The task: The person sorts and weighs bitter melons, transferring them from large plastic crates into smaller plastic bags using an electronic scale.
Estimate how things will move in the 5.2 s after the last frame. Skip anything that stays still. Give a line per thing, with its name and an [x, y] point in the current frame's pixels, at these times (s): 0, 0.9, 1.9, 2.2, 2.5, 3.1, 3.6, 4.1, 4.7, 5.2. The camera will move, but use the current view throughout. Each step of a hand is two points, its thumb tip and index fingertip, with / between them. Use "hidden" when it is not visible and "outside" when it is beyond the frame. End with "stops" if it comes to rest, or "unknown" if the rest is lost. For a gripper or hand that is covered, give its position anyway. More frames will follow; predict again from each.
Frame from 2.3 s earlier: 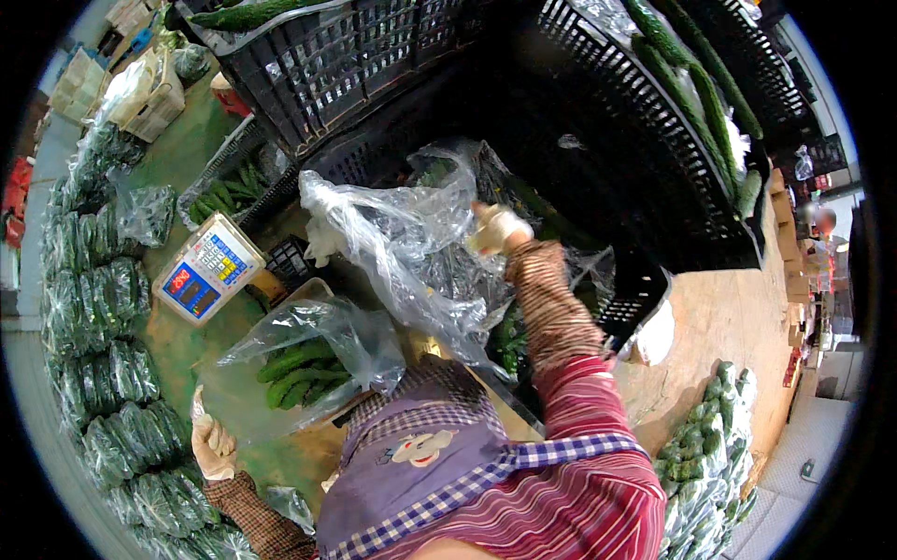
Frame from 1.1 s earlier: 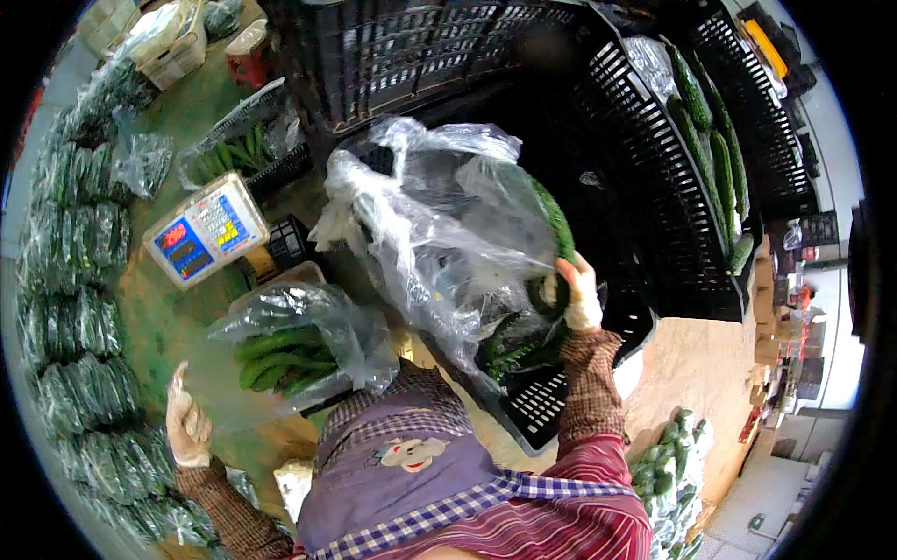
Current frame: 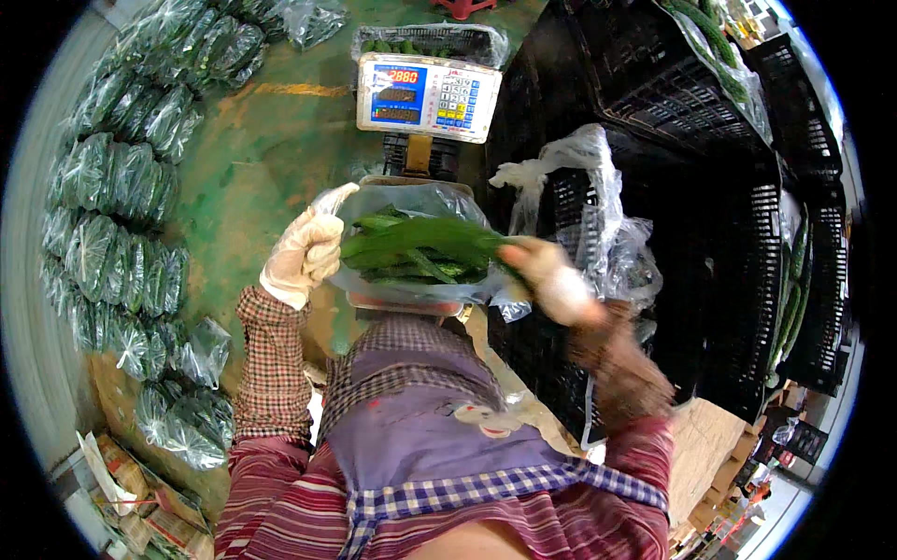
clear plastic bag of cucumbers: [418, 249] [465, 236] [463, 246] [467, 248] [470, 251] [454, 241] [449, 242] [470, 249] [520, 255] [527, 231]
long green cucumber: [423, 239] [519, 226] hidden hidden hidden hidden hidden hidden hidden hidden
bumpy dark green cucumber: hidden hidden [622, 312] [690, 297] [747, 302] [643, 162] [619, 151] [708, 218] [709, 242] [712, 287]
left hand: [334, 224]/[354, 189] [336, 203]/[344, 183] [397, 198]/[393, 182] [403, 197]/[402, 180] [387, 195]/[393, 179] [360, 225]/[374, 201] [365, 227]/[378, 201] [392, 215]/[402, 199] [505, 209]/[495, 182] [657, 237]/[674, 209]
right hand: [511, 249]/[507, 239] [634, 261]/[626, 257] [637, 312]/[644, 305] [695, 314]/[704, 295] [759, 322]/[762, 301] [677, 178]/[630, 125] [621, 181]/[607, 121] [726, 239]/[700, 181] [712, 260]/[700, 219] [724, 299]/[711, 264]

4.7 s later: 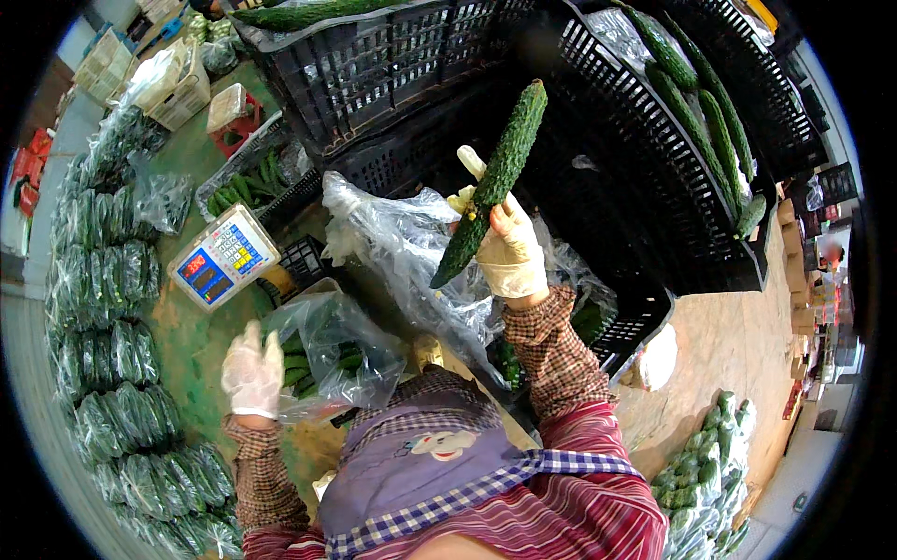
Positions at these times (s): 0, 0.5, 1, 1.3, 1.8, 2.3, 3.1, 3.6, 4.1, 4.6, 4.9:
clear plastic bag of cucumbers: [329, 356] [278, 356] stops
crumpled clear plastic crate liner: [413, 259] [413, 259] [413, 259] [413, 259] [413, 259] [413, 259] [413, 259] [413, 259] [526, 302] [487, 311] [491, 304]
bumpy dark green cucumber: [493, 185] [562, 214] [736, 149] [706, 133] stops
slender green cucumber: hidden hidden hidden [535, 344] [626, 266] [454, 253] [473, 313] [399, 295] [426, 294] [557, 262] [520, 249]
thick tapered green cucumber: hidden hidden hidden hidden hidden hidden [544, 283] [406, 295] [438, 294] [538, 274] [512, 257]
thick dark green cucumber: hidden hidden hidden hidden hidden hidden hidden [572, 327] [605, 332] [574, 312] [563, 320]
left hand: [283, 339]/[267, 321] [457, 217]/[453, 172] [355, 262]/[353, 224] [353, 299]/[354, 270] [416, 303]/[427, 288] [464, 281]/[476, 251] [459, 284]/[489, 258] [385, 283]/[413, 251] [425, 290]/[449, 258] [522, 285]/[555, 195] [500, 261]/[526, 204]
right hand: [499, 211]/[472, 164] [578, 221]/[548, 183] [758, 122]/[756, 108] [546, 318]/[545, 317] [615, 271]/[614, 249] [512, 330]/[517, 327] [565, 336]/[581, 298] [560, 332]/[563, 336] [602, 350]/[588, 322] [574, 356]/[591, 301] [571, 369]/[581, 315]

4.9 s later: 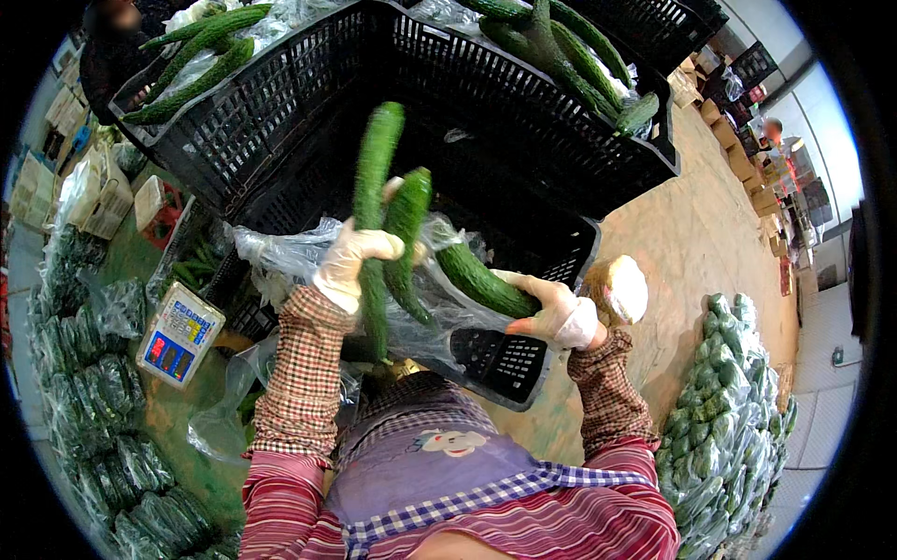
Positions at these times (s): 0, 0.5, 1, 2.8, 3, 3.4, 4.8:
clear plastic bag of cucumbers: [238, 403] [238, 403] [238, 403] [232, 447] [238, 445] [239, 447] [237, 383]
crumpled clear plastic crate liner: [413, 294] [318, 288] [318, 288] [318, 288] [318, 288] [318, 288] [388, 277]
slender green cucumber: [369, 224] [280, 229] [216, 287] [166, 444] [241, 464] [241, 463] hidden
thick tapered green cucumber: [402, 241] [315, 224] [346, 238] [222, 391] [266, 424] [277, 418] hidden
thick dark green cucumber: [485, 283] [625, 195] [300, 170] [178, 370] [264, 412] [271, 403] hidden
left hand: [389, 248]/[401, 189] [328, 243]/[309, 187] [315, 269]/[278, 206] [207, 448]/[205, 433] [211, 480]/[202, 459] [209, 473]/[211, 459] [321, 293]/[310, 272]
right hand: [513, 326]/[501, 272] [618, 218]/[605, 158] [324, 291]/[330, 187] [235, 450]/[181, 380] [291, 422]/[244, 407] [288, 396]/[263, 387] [496, 221]/[493, 221]

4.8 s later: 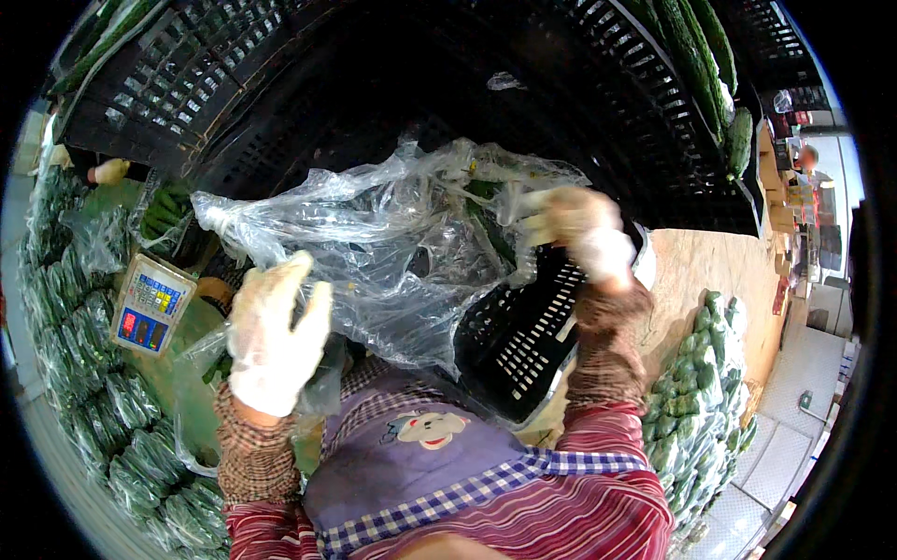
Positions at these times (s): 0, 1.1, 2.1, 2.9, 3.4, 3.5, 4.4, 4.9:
clear plastic bag of cucumbers: [210, 385] [210, 385] [231, 407] [252, 385] [244, 397] [247, 399] [270, 364] [226, 315]
crumpled clear plastic crate liner: [399, 245] [394, 284] [394, 284] [326, 245] [289, 247] [282, 262] outside outside
curved green cucumber: [493, 224] [470, 191] [243, 423] [268, 429] stops
left hand: [313, 295]/[299, 267] [426, 232]/[435, 202] [196, 427]/[167, 435] [213, 419]/[209, 415] [229, 433]/[224, 430] [235, 433]/[230, 430] [230, 360]/[231, 354] [187, 301]/[190, 301]
right hand: [548, 205]/[542, 200] [525, 300]/[512, 249] [277, 396]/[249, 390] [432, 296]/[423, 281] [286, 211]/[281, 184] [284, 201]/[286, 191] unknown

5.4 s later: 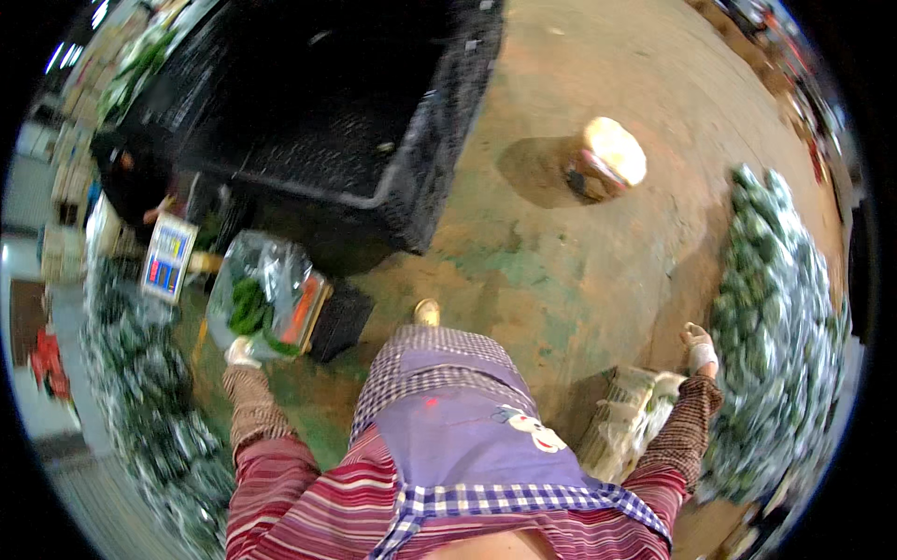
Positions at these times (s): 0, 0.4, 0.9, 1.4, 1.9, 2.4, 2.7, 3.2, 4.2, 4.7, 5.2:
clear plastic bag of cucumbers: [259, 294] [255, 315] [246, 311] [253, 297] [277, 485] stops
left hand: [247, 335]/[246, 334] [286, 357]/[285, 358] [170, 373]/[169, 372] [260, 321]/[260, 322] [456, 236]/[455, 238] [539, 130]/[539, 129] [570, 93]/[569, 94] [633, 117]/[630, 116] [716, 306]/[716, 308] [729, 290]/[725, 293] [724, 203]/[723, 204]
right hand: [684, 337]/[687, 330] [647, 276]/[650, 255] [534, 309]/[525, 304] [596, 340]/[597, 339] [627, 401]/[626, 405] [647, 311]/[641, 314] [639, 297]/[633, 297] [573, 302]/[570, 299] [562, 209]/[555, 213] [585, 257]/[585, 257] [679, 381]/[673, 378]

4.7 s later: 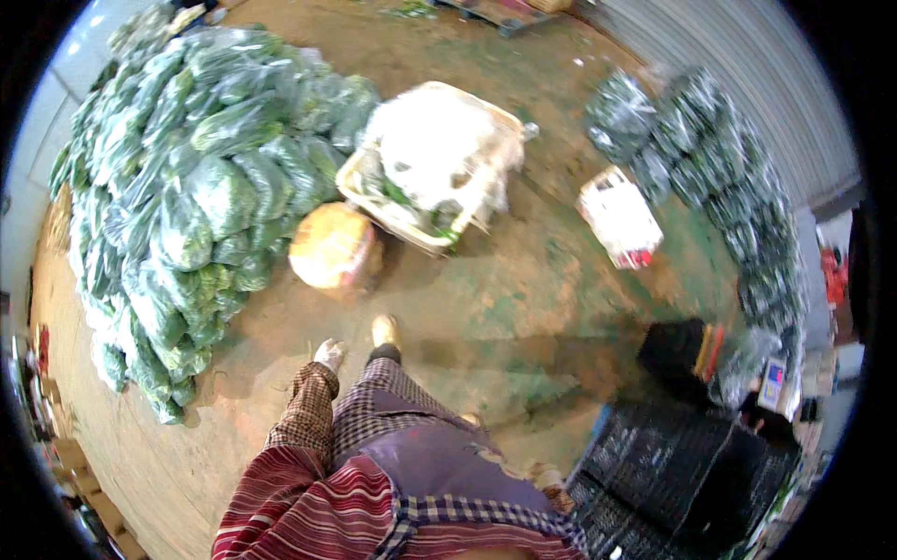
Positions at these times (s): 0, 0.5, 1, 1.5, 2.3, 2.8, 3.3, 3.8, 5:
black perforated plastic crate: [722, 483] [722, 483] [722, 483] [722, 483] [729, 448] [725, 444] [730, 419] [575, 377] [513, 526]
left hand: [343, 348]/[345, 345] [270, 429]/[272, 429] [300, 235]/[300, 240] [511, 248]/[511, 253] [707, 350]/[703, 352] [727, 404]/[732, 408] [745, 371]/[747, 374] [608, 344]/[603, 360] [639, 365]/[638, 364]
right hand: [534, 463]/[528, 462] [507, 317]/[504, 319] [592, 446]/[602, 446] [496, 470]/[502, 471] [695, 458]/[681, 457] [683, 445]/[680, 445] [671, 413]/[668, 423] [514, 279]/[512, 276] [480, 416]/[484, 411]

